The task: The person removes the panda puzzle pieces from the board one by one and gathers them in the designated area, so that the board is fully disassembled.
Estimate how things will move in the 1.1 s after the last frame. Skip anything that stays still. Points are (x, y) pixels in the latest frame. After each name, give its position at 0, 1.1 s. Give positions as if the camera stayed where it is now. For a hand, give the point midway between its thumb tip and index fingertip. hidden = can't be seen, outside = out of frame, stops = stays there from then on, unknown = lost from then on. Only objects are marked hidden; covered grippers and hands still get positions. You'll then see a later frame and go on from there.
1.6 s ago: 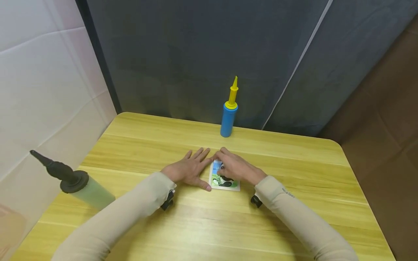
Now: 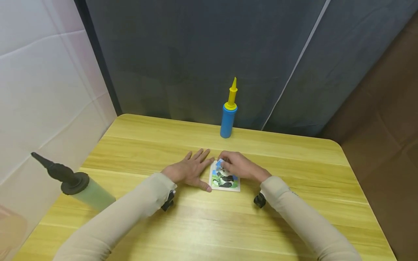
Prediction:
blue sky corner puzzle piece: (220, 164) (248, 156)
right hand: (210, 162) (239, 154)

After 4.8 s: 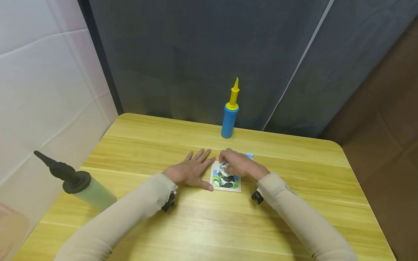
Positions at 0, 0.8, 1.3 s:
panda ear and forehead puzzle piece: (225, 167) (227, 166) (238, 158)
right hand: (213, 166) (215, 167) (230, 158)

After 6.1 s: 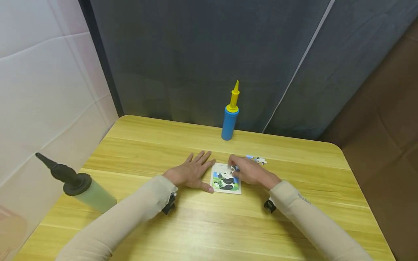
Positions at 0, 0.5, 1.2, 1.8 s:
panda ear and sky corner puzzle piece: (234, 169) (233, 168) (250, 158) (271, 158)
right hand: (221, 170) (220, 169) (236, 157) (258, 159)

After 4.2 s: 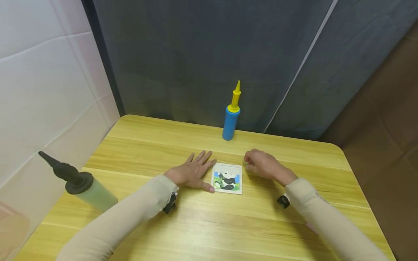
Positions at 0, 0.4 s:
right hand: (237, 164) (224, 169)

